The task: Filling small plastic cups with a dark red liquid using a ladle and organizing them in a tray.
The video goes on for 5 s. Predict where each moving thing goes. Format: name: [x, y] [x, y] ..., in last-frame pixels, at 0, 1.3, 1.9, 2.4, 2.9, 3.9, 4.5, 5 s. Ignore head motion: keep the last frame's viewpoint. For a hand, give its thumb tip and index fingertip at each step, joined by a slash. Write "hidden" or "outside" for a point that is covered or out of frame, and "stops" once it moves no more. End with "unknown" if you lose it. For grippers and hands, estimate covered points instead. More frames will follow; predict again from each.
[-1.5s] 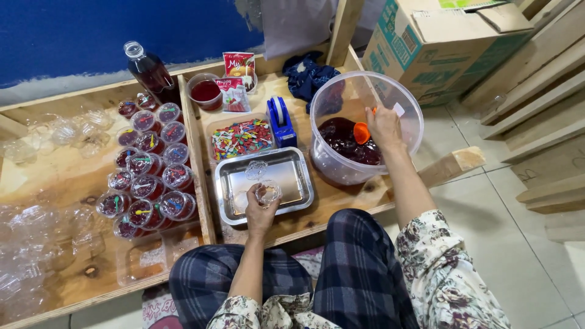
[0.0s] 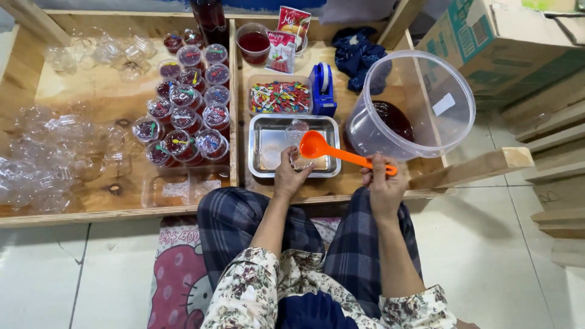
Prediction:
orange plastic ladle: [343, 154] [387, 123] [424, 113] [428, 113] [341, 159] [426, 110] [402, 123] [443, 111]
right hand: [379, 155]/[369, 158] [397, 116]/[397, 117] [466, 101]/[456, 105] [494, 102]/[478, 109] [378, 161]/[368, 162] [469, 122]/[459, 119] [437, 112]/[429, 115] [506, 107]/[492, 108]

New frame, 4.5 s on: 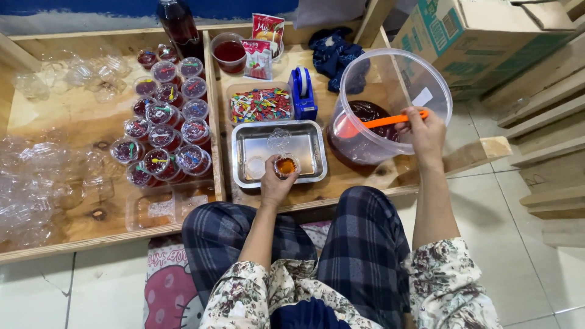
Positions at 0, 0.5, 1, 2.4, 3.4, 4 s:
orange plastic ladle: [379, 122] [415, 108] [329, 152] [369, 127] [382, 126] [312, 162]
right hand: [412, 109]/[404, 112] [474, 100]/[461, 102] [362, 148]/[354, 149] [382, 116]/[380, 117] [439, 116]/[428, 117] [340, 173]/[334, 171]

